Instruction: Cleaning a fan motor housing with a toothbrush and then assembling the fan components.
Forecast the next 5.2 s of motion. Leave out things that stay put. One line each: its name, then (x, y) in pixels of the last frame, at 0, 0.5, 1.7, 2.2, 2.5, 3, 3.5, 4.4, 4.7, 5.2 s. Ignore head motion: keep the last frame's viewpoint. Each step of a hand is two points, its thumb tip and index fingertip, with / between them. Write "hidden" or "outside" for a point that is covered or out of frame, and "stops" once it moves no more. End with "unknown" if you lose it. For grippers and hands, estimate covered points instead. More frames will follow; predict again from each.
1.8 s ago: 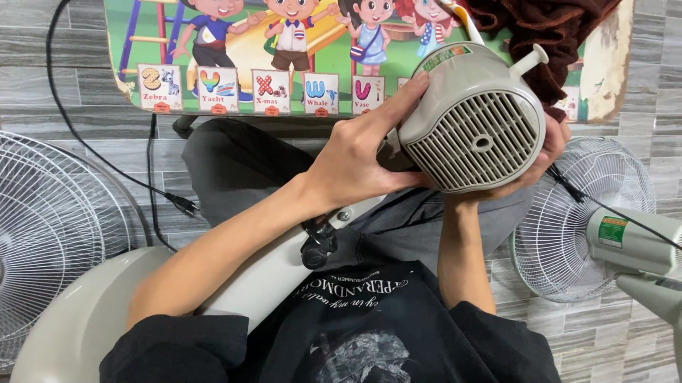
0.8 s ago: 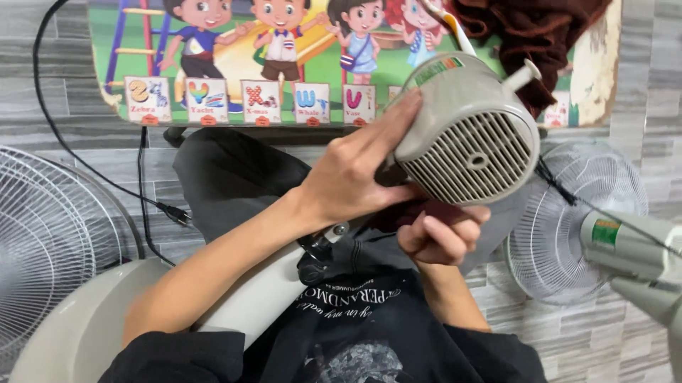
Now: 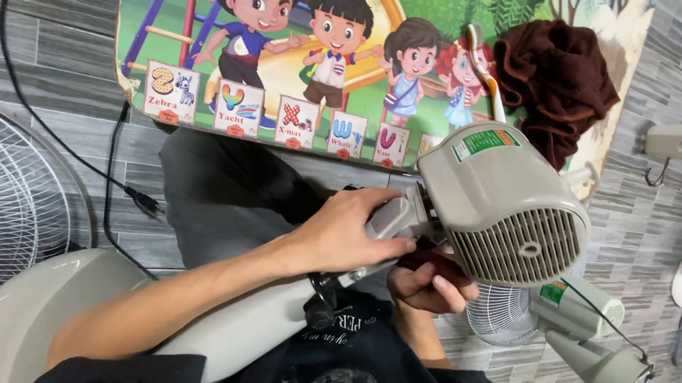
grey fan body with motor housing: (501, 202) (499, 194) (494, 187) (499, 193) (505, 210) (529, 226) stops
dark brown cloth: (437, 264) (436, 246) (572, 290) (600, 197) (615, 146) stops
orange and white toothbrush: (488, 79) (488, 79) (488, 79) (488, 79) (488, 79) (527, 82) (581, 306) (450, 263) (444, 291) (440, 270)
left hand: (404, 249)/(398, 199) (401, 232)/(394, 187) (414, 270)/(411, 231) (407, 277)/(401, 223) (419, 291)/(388, 219) (413, 293)/(398, 229) (412, 285)/(393, 222) (415, 283)/(399, 226) (414, 285)/(398, 225) (420, 287)/(401, 224)
right hand: (431, 257)/(443, 281) (422, 243)/(431, 260) (616, 301)/(640, 312) unknown

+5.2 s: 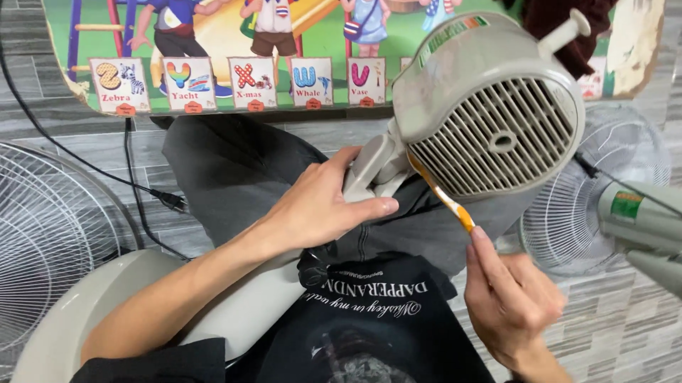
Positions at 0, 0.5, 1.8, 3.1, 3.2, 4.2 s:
grey fan body with motor housing: (490, 109) (493, 109) (493, 129) (493, 152) (495, 153) (481, 139)
orange and white toothbrush: (453, 206) (441, 176) (488, 245) hidden hidden (463, 201)
left hand: (387, 208)/(365, 158) (393, 203)/(371, 153) (395, 224)/(373, 169) (397, 226)/(372, 168) (399, 228)/(377, 164) (393, 213)/(363, 155)
right hand: (480, 241)/(479, 231) (481, 226)/(462, 176) (496, 251)/(479, 212) (489, 218)/(487, 224) (485, 219)/(482, 217) (482, 208)/(477, 206)

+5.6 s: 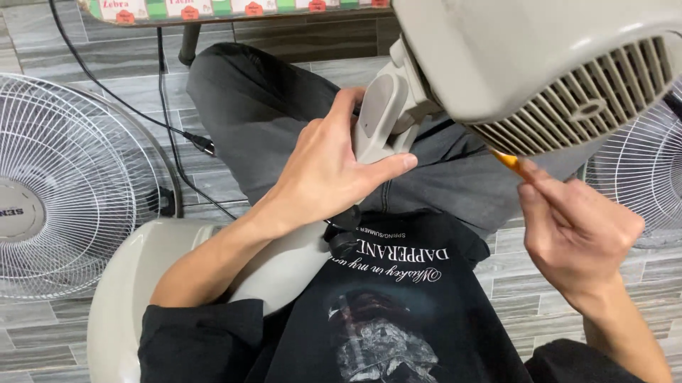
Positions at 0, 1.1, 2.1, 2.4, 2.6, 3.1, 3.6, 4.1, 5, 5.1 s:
grey fan body with motor housing: (527, 62) (501, 46) (502, 52) (506, 57) (523, 69) (514, 90) (503, 103) (496, 107) (478, 88) (482, 90)
orange and white toothbrush: (507, 161) (467, 126) hidden hidden hidden hidden hidden hidden (480, 141) (465, 143)
left hand: (407, 166)/(374, 95) (395, 159)/(355, 93) (393, 161)/(352, 96) (392, 161)/(354, 93) (399, 175)/(368, 104) (403, 172)/(383, 112) (407, 181)/(385, 122) (401, 178)/(387, 124) (394, 162)/(380, 107) (397, 164)/(384, 107)
right hand: (528, 177)/(528, 166) (484, 139)/(477, 129) (480, 119)/(488, 147) (481, 112)/(479, 125) (493, 102)/(486, 108) (482, 144)/(475, 162) (496, 150)/(491, 160) (477, 164)/(482, 184) (486, 155)/(481, 134) (472, 152)/(470, 136)

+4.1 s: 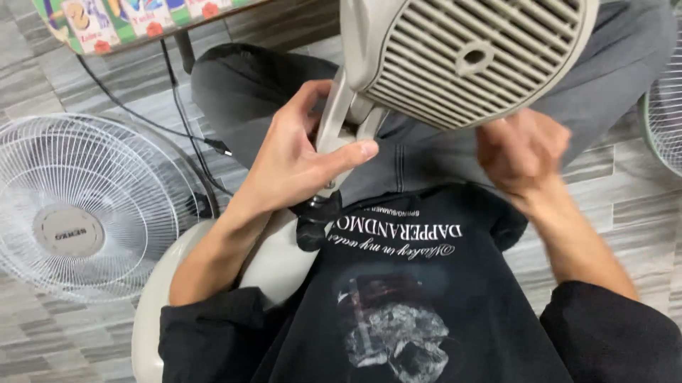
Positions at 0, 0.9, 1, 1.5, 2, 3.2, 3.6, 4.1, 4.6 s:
grey fan body with motor housing: (467, 51) (437, 34) (440, 35) (443, 32) outside (433, 10) (449, 24) (422, 19) (421, 24)
orange and white toothbrush: hidden (486, 94) (466, 99) (534, 105) (613, 113) outside (651, 10) (656, 100) (440, 126)
left hand: (371, 152)/(353, 96) (359, 136)/(340, 79) (361, 137)/(342, 79) (360, 141)/(337, 82) (348, 146)/(308, 80) (356, 139)/(308, 94) (358, 141)/(315, 94) stops
right hand: (491, 121)/(504, 141) (495, 108)/(486, 85) (475, 108)/(471, 89) (481, 95)/(490, 119) (590, 148)/(569, 124) (537, 66)/(554, 48) (560, 80)/(575, 48) (623, 151)/(599, 129) (458, 159)/(464, 153)

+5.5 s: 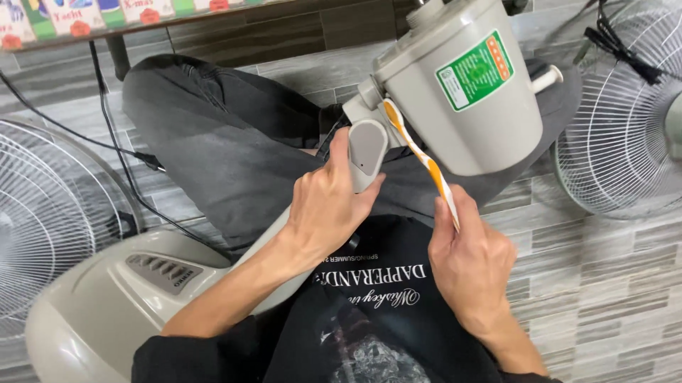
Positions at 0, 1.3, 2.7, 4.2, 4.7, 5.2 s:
grey fan body with motor housing: (460, 90) (468, 97) (437, 109) (426, 107) stops
orange and white toothbrush: (428, 166) (447, 187) (537, 127) (418, 181) (425, 198) (412, 192)
left hand: (373, 175)/(343, 128) (383, 177)/(354, 127) (366, 193)/(354, 166) (368, 196)/(345, 182) (367, 197)/(346, 179) (367, 196)/(350, 169)
right hand: (446, 203)/(454, 189) (469, 221)/(473, 213) (476, 162)/(502, 163) (425, 210)/(436, 215) (434, 231)/(440, 213) (431, 223)/(431, 211)

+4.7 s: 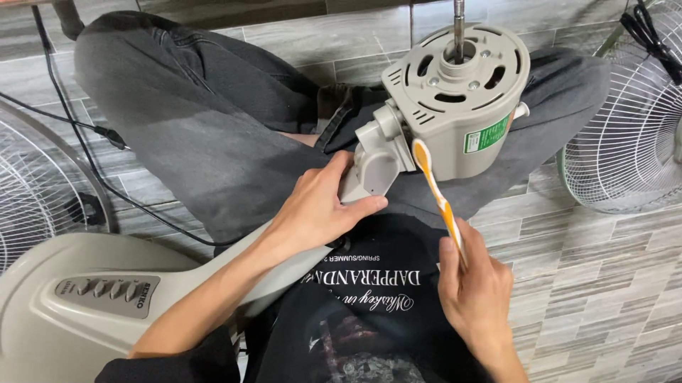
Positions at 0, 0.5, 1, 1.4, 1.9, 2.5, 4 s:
grey fan body with motor housing: (458, 104) (456, 103) (450, 106) (446, 107) (447, 110) (445, 112) (473, 156)
orange and white toothbrush: (441, 202) (427, 194) (423, 193) (427, 195) (424, 192) (427, 215) (659, 225)
left hand: (379, 204)/(355, 178) (379, 202)/(359, 166) (377, 203)/(357, 167) (377, 204)/(357, 167) (374, 203)/(356, 164) (365, 197)/(360, 171) (297, 203)/(344, 201)
right hand: (449, 240)/(457, 220) (445, 230)/(446, 217) (437, 226)/(444, 208) (447, 233)/(450, 216) (437, 228)/(445, 211) (443, 242)/(427, 237) (442, 263)/(596, 203)

